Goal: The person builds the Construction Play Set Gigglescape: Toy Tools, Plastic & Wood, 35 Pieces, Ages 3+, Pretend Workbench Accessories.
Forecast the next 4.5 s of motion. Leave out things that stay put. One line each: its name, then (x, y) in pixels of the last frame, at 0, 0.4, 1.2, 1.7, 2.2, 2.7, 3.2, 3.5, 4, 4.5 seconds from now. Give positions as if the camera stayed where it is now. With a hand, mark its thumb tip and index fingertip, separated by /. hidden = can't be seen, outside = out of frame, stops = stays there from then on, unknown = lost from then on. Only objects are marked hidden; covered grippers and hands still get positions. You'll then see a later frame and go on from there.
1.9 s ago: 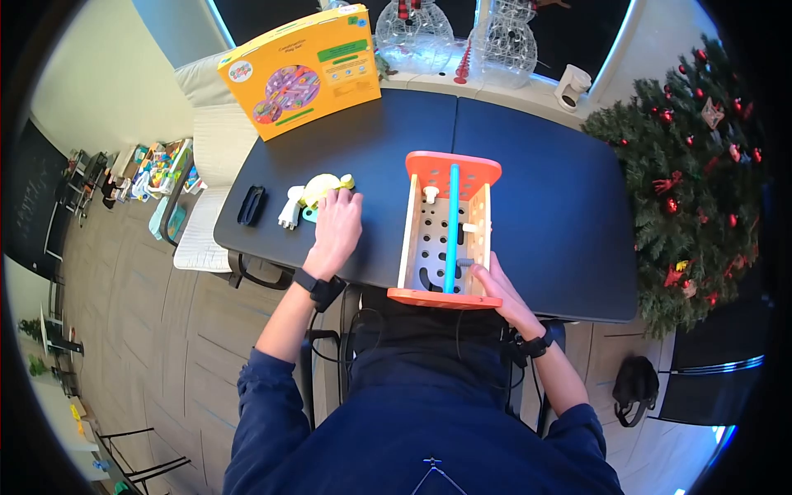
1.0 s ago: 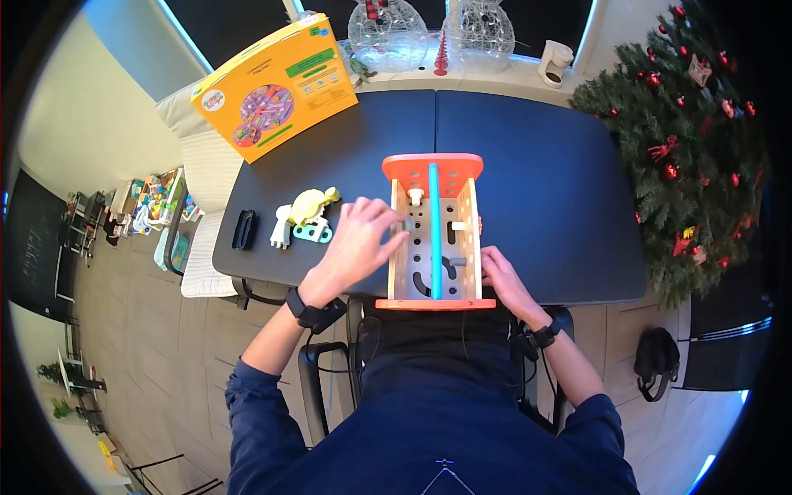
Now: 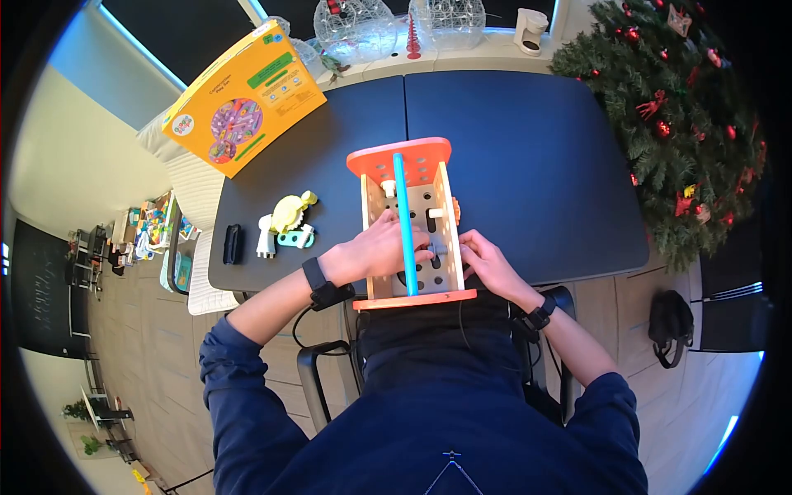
right hand: (459, 245)/(454, 248) (459, 243)/(455, 249) (457, 245)/(454, 253) (456, 249)/(454, 253) (448, 260)/(455, 255) stops

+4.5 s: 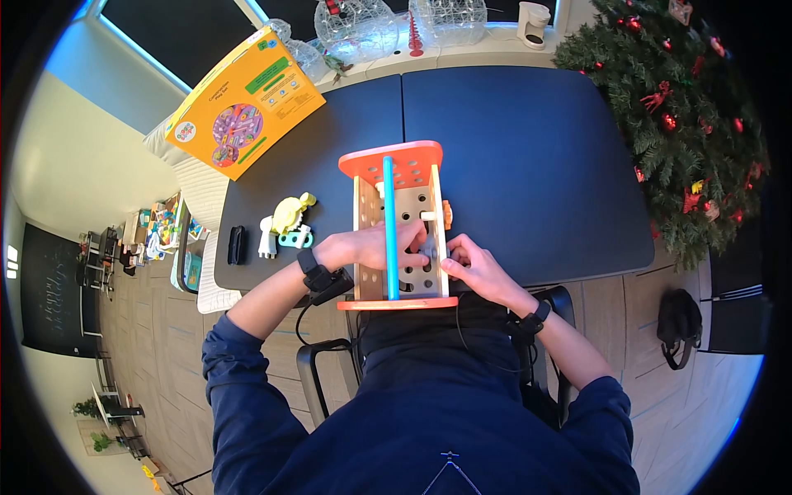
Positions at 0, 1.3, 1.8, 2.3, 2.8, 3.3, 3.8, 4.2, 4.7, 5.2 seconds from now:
wooden toy toolbox with red ends and blue handle: (396, 228) (396, 228) (396, 228) (397, 228) (397, 229) (393, 230) (394, 208) (387, 164) (381, 189) (375, 190)
gray toy bolt: hidden hidden hidden hidden hidden (423, 255) (419, 238) (448, 162) (412, 208) hidden
left hand: (425, 248)/(415, 248) (430, 254)/(422, 242) (432, 255)/(422, 251) (434, 260)/(420, 251) (418, 252)/(410, 242) (392, 222)/(392, 202) (392, 199)/(389, 171) (371, 217)/(366, 186) (396, 235)/(405, 219) (335, 264)/(338, 260)
right hand: (442, 260)/(448, 255) (441, 261)/(448, 255) (441, 261)/(448, 255) (441, 261)/(448, 255) (442, 259)/(445, 254) (438, 253)/(442, 249) (437, 240)/(441, 214) (442, 204)/(446, 127) (431, 217)/(391, 204) (423, 229)/(389, 214)

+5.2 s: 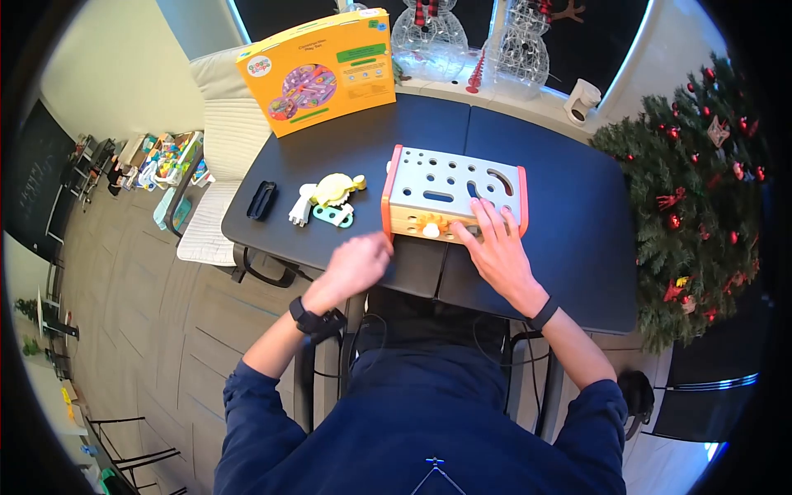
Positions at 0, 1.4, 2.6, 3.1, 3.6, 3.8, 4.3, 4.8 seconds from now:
white toy bolt: (346, 209) (516, 195) (510, 198) (512, 200) (511, 203) (511, 200) (510, 204) (509, 206)
left hand: (381, 251)/(382, 249) (513, 210)/(499, 202) (510, 213)/(517, 183) (508, 218)/(523, 164) (503, 219)/(521, 155) (505, 219)/(521, 153) (500, 217)/(521, 156) (501, 218)/(524, 165)
right hand: (476, 245)/(458, 221) (530, 196)/(528, 188) (510, 196)/(507, 186) (508, 201)/(509, 193) (511, 207)/(512, 197) (510, 199)/(516, 195) (509, 206)/(512, 198) (516, 205)/(516, 198)

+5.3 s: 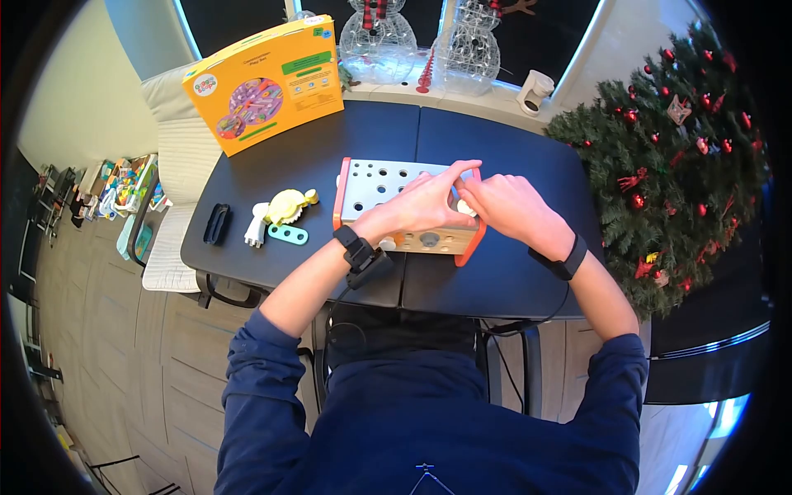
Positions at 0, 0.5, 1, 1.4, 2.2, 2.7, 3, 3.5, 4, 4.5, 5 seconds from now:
left hand: (470, 226)/(478, 164) (466, 225)/(479, 162) (461, 222)/(470, 152) (467, 223)/(468, 147) (452, 221)/(475, 155) (454, 220)/(476, 163) (459, 223)/(481, 161) (443, 213)/(475, 162) (442, 202)/(468, 158) (422, 178)/(447, 166) (289, 224)/(302, 214)
right hand: (472, 197)/(474, 191) (469, 205)/(470, 197) (464, 210)/(467, 202) (464, 203)/(467, 191) (461, 210)/(465, 201) (465, 216)/(464, 204) (470, 210)/(474, 197) (462, 206)/(466, 200) (461, 203)/(474, 211) (453, 203)/(477, 211) (463, 218)/(483, 208)

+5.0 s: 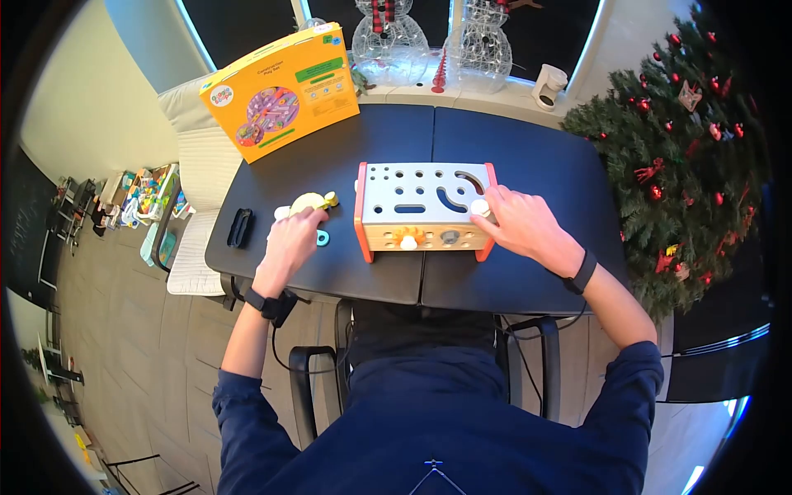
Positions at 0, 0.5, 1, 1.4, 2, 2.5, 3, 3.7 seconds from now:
teal three-hole strip: (316, 236) (319, 238) (329, 210) (387, 216) (372, 206) stops
yellow toy saw with white mount: (307, 204) (307, 204) (307, 204) (307, 204) (303, 207) (310, 191) (352, 153) (363, 170)
left hand: (309, 226)/(322, 216) (313, 244)/(318, 232) (337, 218)/(333, 200) (380, 225)/(395, 203) (292, 232)/(278, 206) (303, 212)/(293, 193) (365, 164)/(354, 126) (381, 180)/(374, 130)
right hand: (477, 215)/(497, 204) (483, 217)/(496, 211) (470, 215)/(483, 211) (423, 231)/(433, 208) (397, 229)/(383, 207) (400, 223)/(390, 187) (415, 171)/(403, 140) (410, 172)/(370, 151)

